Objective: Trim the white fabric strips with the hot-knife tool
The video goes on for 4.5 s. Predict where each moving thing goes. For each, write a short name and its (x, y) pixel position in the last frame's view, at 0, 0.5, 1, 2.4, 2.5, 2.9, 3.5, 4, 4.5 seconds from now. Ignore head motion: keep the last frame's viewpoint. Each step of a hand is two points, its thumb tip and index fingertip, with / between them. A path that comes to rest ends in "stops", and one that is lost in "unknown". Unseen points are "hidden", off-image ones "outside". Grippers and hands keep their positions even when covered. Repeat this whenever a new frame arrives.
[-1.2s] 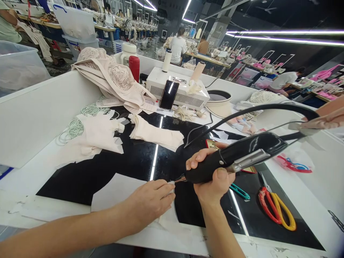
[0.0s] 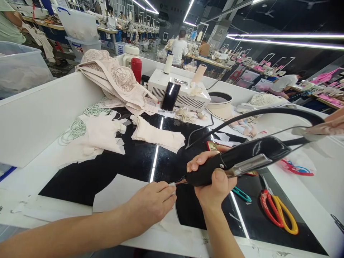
black hot-knife tool: (239, 160) (241, 161) (241, 161) (266, 162) stops
white fabric piece with narrow tail: (129, 191) (129, 190) (128, 191) (132, 181) (132, 180) (131, 179) (130, 185) (131, 187) (135, 190)
left hand: (167, 197)/(173, 197) (165, 196)/(172, 198) (166, 198)/(173, 197) (165, 194)/(165, 195) (163, 198)/(162, 200) (157, 193)/(158, 202) (159, 204)/(160, 208) (152, 201)/(152, 205) (145, 219)/(149, 205)
right hand: (214, 166)/(217, 150) (217, 168)/(220, 150) (216, 167)/(218, 151) (228, 173)/(232, 161) (227, 176)/(234, 163) (253, 225)/(277, 215) (168, 215)/(175, 192) (178, 231)/(170, 230) (207, 233)/(198, 226)

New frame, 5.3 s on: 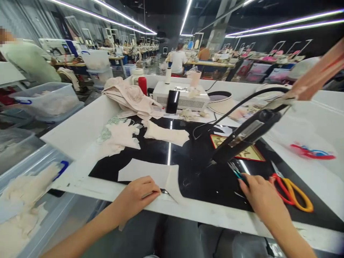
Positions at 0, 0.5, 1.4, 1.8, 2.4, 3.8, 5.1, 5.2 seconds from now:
teal thread snips: (231, 190) (220, 202) (162, 204) (162, 200) (163, 199) (170, 201) (202, 193) (217, 193)
left hand: (157, 191)/(160, 196) (159, 204)/(162, 208) (163, 213)/(164, 216) (163, 210)/(163, 219) stops

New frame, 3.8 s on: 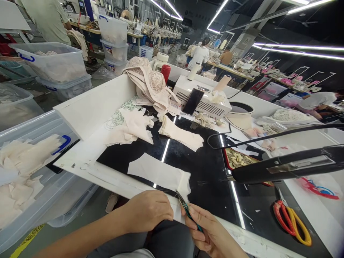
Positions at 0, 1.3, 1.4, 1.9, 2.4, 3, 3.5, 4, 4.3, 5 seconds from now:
black hot-knife tool: (289, 165) (289, 165) (289, 165) (289, 165) (289, 165) (289, 163) (285, 180) (289, 186) (287, 188) (283, 186)
white fabric piece with narrow tail: (160, 173) (160, 173) (160, 173) (160, 173) (160, 173) (154, 163) stops
teal thread snips: (188, 211) (214, 206) (227, 209) (234, 189) (252, 191) hidden hidden hidden hidden hidden
right hand: (188, 204)/(182, 214) (220, 208)/(209, 208) (228, 211)/(220, 209) (237, 195)/(235, 188) (244, 195)/(253, 174) (252, 162)/(268, 155) (252, 173)/(267, 164) (257, 182)/(267, 170) (254, 183)/(263, 171) (251, 180)/(263, 169)

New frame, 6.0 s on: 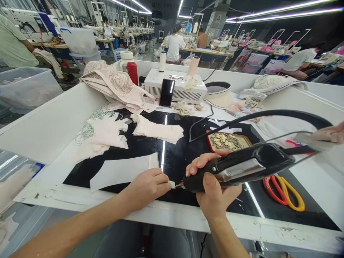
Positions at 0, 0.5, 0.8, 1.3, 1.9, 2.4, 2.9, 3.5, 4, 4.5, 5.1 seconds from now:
black hot-knife tool: (238, 168) (237, 167) (240, 164) (238, 164) (243, 168) (241, 170) (247, 171) (230, 159) (227, 160) (237, 165) (233, 171)
left hand: (167, 184)/(168, 188) (168, 186)/(171, 188) (169, 186)/(172, 187) (171, 186)/(173, 188) (170, 187)/(174, 189) (166, 184)/(169, 188) (163, 184)/(165, 187) (163, 184)/(162, 190) stops
right hand: (203, 170)/(217, 154) (203, 169)/(219, 153) (206, 164)/(221, 150) (203, 164)/(219, 151) (207, 169)/(221, 155) (205, 170)/(220, 158) (209, 173)/(223, 158) (195, 160)/(211, 148) (191, 159)/(206, 148) (201, 162)/(217, 152) (196, 171)/(211, 158)

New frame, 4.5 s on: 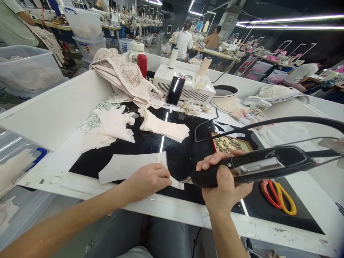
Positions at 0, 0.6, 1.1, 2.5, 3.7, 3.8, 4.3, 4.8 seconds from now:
black hot-knife tool: (250, 167) (248, 173) (251, 175) (263, 181) (254, 176) (251, 175) (255, 177) (248, 173)
left hand: (167, 179)/(166, 185) (165, 179)/(168, 186) (166, 179)/(167, 186) (166, 180)/(171, 184) (164, 179)/(178, 182) (164, 179)/(179, 182) (163, 179)/(179, 182) (159, 174)/(168, 174)
right hand: (216, 161)/(233, 153) (213, 170)/(228, 158) (217, 171)/(230, 158) (224, 176)/(242, 164) (219, 168)/(237, 161) (218, 167)/(235, 160) (221, 167)/(238, 159) (216, 166)/(233, 158)

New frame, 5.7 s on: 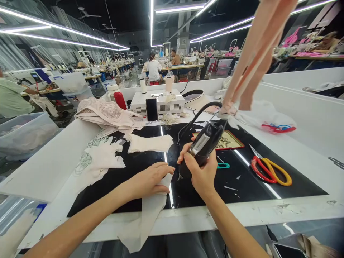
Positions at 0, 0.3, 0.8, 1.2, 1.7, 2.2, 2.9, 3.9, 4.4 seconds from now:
black hot-knife tool: (202, 147) (197, 146) (190, 149) (190, 151) (190, 157) (191, 158) (189, 155) (196, 164) (185, 157)
white fabric piece with narrow tail: (152, 205) (151, 203) (149, 204) (149, 205) (149, 206) (148, 207) (142, 202) (141, 209) (139, 214)
left hand: (168, 193)/(175, 176) (164, 195)/(168, 181) (162, 196)/(169, 180) (163, 196)/(169, 180) (163, 199)/(173, 176) (156, 186)/(157, 181) (144, 180)/(155, 180) (147, 183)/(153, 183) (145, 187)/(152, 186)
right hand: (182, 151)/(193, 143) (178, 151)/(188, 143) (171, 153)/(181, 145) (171, 155)/(181, 146) (169, 162)/(180, 151) (172, 163)/(182, 151) (171, 162)/(179, 150) (176, 171)/(183, 157) (167, 164)/(176, 150)

